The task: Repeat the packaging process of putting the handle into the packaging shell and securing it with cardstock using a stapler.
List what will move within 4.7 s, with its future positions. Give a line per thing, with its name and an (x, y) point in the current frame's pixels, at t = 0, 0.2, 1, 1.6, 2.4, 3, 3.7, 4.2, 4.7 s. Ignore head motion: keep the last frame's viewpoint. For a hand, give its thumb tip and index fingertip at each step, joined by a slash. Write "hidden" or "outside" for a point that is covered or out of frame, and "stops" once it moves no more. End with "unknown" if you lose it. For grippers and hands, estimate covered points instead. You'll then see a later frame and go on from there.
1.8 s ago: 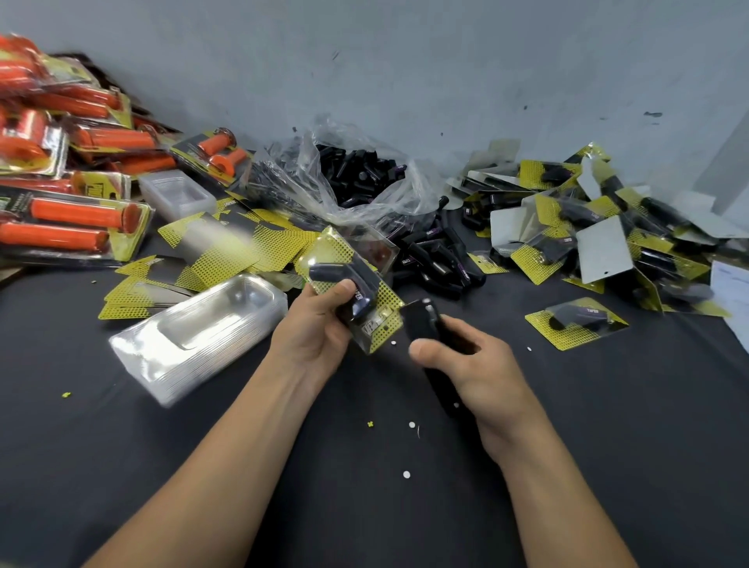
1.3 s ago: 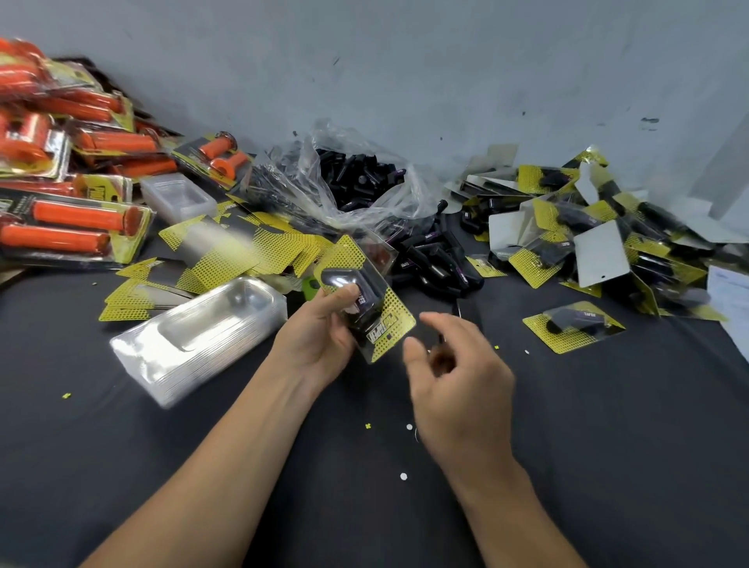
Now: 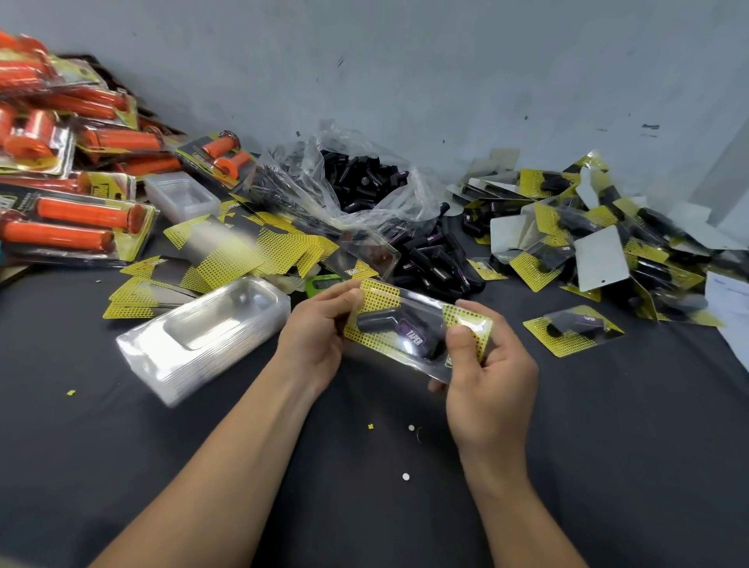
packaged black handle on yellow card: (415, 330) (417, 331) (446, 319) (429, 315) (609, 333) stops
clear plastic shell: (370, 252) (370, 252) (370, 252) (370, 252) (370, 252) (378, 247) (389, 240) (368, 290) (338, 297)
left hand: (362, 298)/(370, 287) (363, 293)/(375, 280) (380, 300)/(393, 298) (380, 304)/(385, 293) (358, 306)/(363, 290) (344, 289)/(345, 289) (354, 304)/(354, 293) (357, 282)/(369, 272) (322, 309)/(327, 278)
right hand: (461, 322)/(450, 310) (463, 324)/(446, 324) (491, 323)/(484, 305) (464, 338)/(460, 315) (362, 302)/(346, 278) (321, 264)/(296, 225) (425, 233)/(422, 234) (415, 278)/(401, 286) (401, 301)/(385, 296)

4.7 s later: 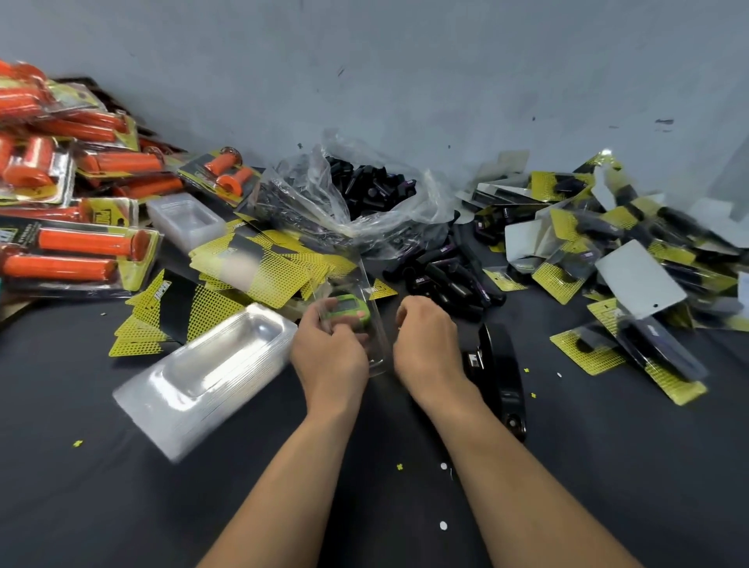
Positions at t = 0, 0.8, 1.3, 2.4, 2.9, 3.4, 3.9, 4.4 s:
clear plastic shell: (355, 322) (380, 313) (390, 316) (413, 338) (394, 303) (419, 310) (426, 335) (432, 321)
black angled handle: hidden (417, 331) (383, 320) (405, 332) (402, 321) (423, 312) (422, 339) (423, 325)
left hand: (338, 334)/(342, 302) (381, 331)/(384, 300) (383, 330)/(389, 320) (393, 311)/(431, 319) (388, 318)/(401, 293) (407, 389)/(435, 312) (405, 372)/(419, 310) (426, 360)/(411, 297)
right hand: (420, 322)/(403, 317) (398, 330)/(393, 318) (394, 352)/(373, 326) (424, 334)/(415, 302) (391, 328)/(410, 317) (430, 317)/(434, 348) (420, 325)/(455, 294) (431, 330)/(437, 331)

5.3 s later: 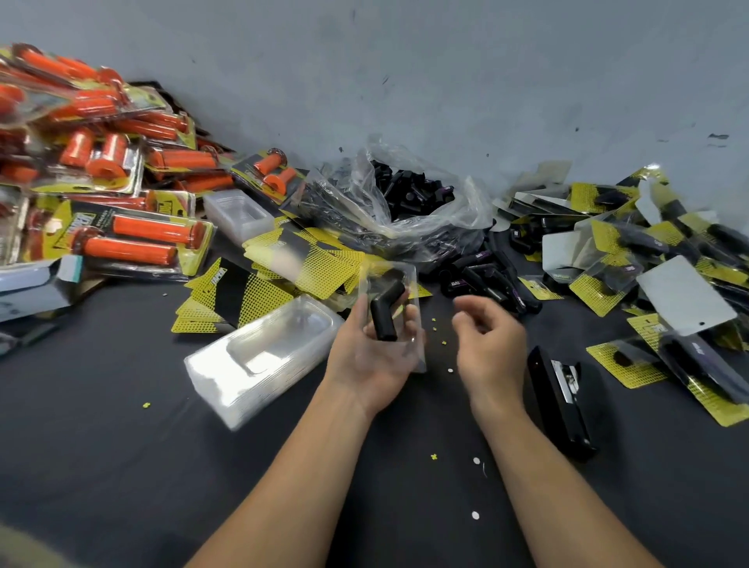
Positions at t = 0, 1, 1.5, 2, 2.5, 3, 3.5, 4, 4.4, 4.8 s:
clear plastic shell: (391, 316) (404, 319) (411, 320) (417, 308) (422, 304) (427, 300) (430, 301) (442, 302) (428, 292) (432, 294)
black angled handle: (385, 305) (396, 311) (402, 314) (410, 307) (411, 304) (420, 304) (423, 306) (436, 305) (422, 296) hidden
yellow cardstock with white back: hidden (306, 266) (487, 296) (445, 428) (453, 409) (460, 407) (466, 408) (465, 399) (450, 377) (447, 360)
left hand: (372, 290)/(408, 299) (387, 323)/(402, 315) (396, 293)/(428, 303) (399, 290)/(443, 308) (397, 295)/(434, 303) (403, 321)/(409, 313) (415, 347)/(407, 318) (437, 355)/(421, 300) (408, 321)/(414, 329) (426, 317)/(396, 289)
right hand: (459, 314)/(451, 303) (332, 271)/(315, 270) (501, 333)/(508, 313) (422, 367)/(442, 362) (449, 346)/(456, 377) (461, 345)/(478, 383) (472, 350)/(479, 378) (471, 338)/(487, 382) (455, 381)/(450, 358) (454, 356)/(452, 385)

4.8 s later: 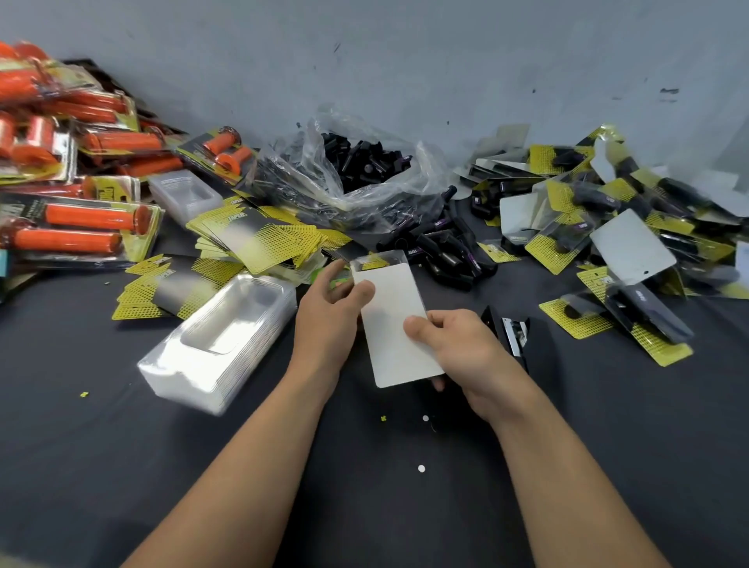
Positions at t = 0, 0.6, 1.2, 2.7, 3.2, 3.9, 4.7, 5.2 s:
black stapler: (509, 340) (509, 340) (509, 340) (504, 352) (467, 328) (455, 342) (430, 353) (419, 354)
clear plastic shell: (380, 260) (371, 280) (360, 302) (376, 308) (371, 308) (369, 305) (356, 278) (367, 282)
black angled handle: hidden hidden (364, 294) (375, 298) (371, 298) (370, 296) (352, 275) (361, 279)
yellow cardstock with white back: (398, 324) (382, 341) (354, 299) (376, 308) (371, 308) (369, 305) (356, 278) (367, 282)
left hand: (373, 283)/(347, 259) (347, 276)/(358, 296) (370, 273)/(387, 283) (390, 306)/(379, 290) (385, 304)/(381, 287) (381, 297)/(378, 283) (359, 274)/(369, 263) (375, 282)/(381, 271)
right hand: (405, 319)/(404, 348) (381, 336)/(404, 355) (368, 359)/(376, 347) (524, 328)/(550, 331) (438, 346)/(485, 276) (449, 317)/(443, 310) (404, 380)/(418, 343) (400, 364)/(414, 323)

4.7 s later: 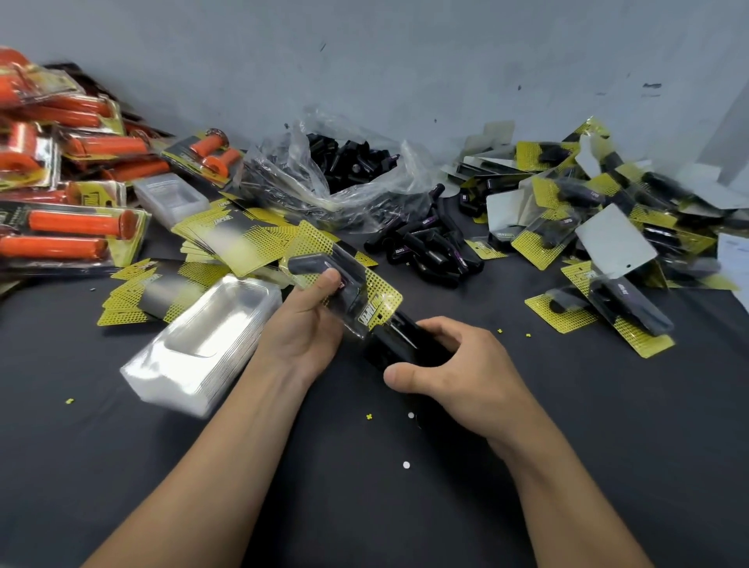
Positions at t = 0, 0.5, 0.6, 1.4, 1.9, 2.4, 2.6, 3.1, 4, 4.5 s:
black stapler: (412, 351) (403, 352) (402, 350) (404, 349) (404, 348) (400, 344) (396, 341) (413, 344) (477, 338) (477, 338)
clear plastic shell: (341, 279) (351, 282) (351, 283) (351, 287) (352, 289) (350, 289) (353, 289) (359, 292) (357, 299) (360, 304)
black angled handle: (337, 275) (345, 279) (344, 279) (346, 281) (347, 283) (345, 285) (347, 286) (355, 284) (353, 289) (357, 295)
yellow cardstock with white back: (341, 279) (351, 282) (350, 283) (351, 287) (352, 289) (350, 289) (353, 289) (359, 292) (356, 299) (360, 303)
left hand: (343, 275)/(353, 263) (359, 282)/(365, 271) (359, 281)/(366, 271) (363, 288)/(370, 275) (359, 287)/(367, 274) (357, 292)/(364, 278) (358, 292)/(366, 280) (358, 283)/(368, 271) (358, 290)/(373, 268) (357, 279)/(374, 273)
right hand: (387, 378)/(402, 342) (382, 363)/(397, 322) (382, 360)/(399, 329) (383, 357)/(398, 333) (385, 353)/(399, 331) (381, 338)/(409, 339) (382, 343)/(409, 346) (390, 336)/(397, 343) (390, 329)/(382, 334) (391, 336)/(387, 346)

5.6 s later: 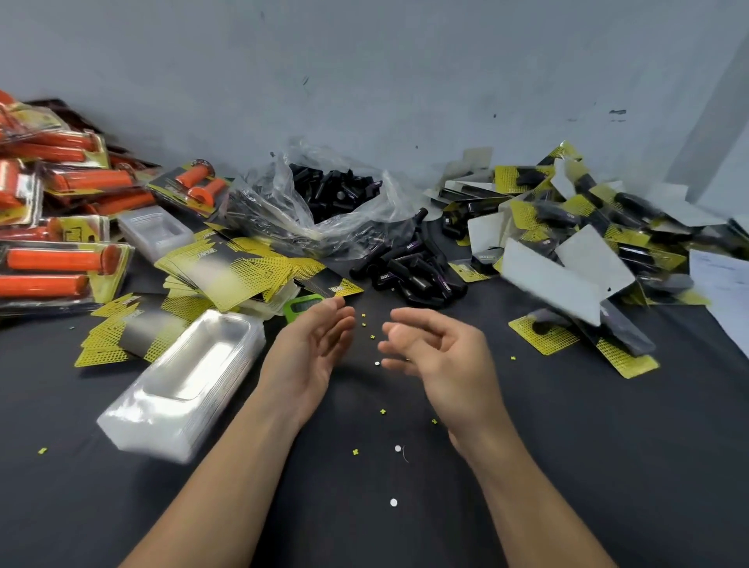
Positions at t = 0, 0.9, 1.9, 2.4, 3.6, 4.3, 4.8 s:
clear plastic shell: hidden (210, 369) (256, 287) (350, 346) (365, 371) (356, 380) (358, 364)
black angled handle: hidden hidden hidden hidden (376, 324) (357, 353) (356, 350)
left hand: (334, 305)/(343, 303) (192, 321)/(206, 309) (234, 267)/(217, 235) (332, 313)/(333, 303) (343, 319)/(353, 305) (338, 328)/(351, 311) (336, 318)/(337, 297)
right hand: (393, 330)/(394, 314) (352, 312)/(363, 272) (369, 307)/(390, 265) (381, 309)/(393, 283) (380, 337)/(365, 293) (374, 354)/(338, 332) (379, 324)/(393, 273)

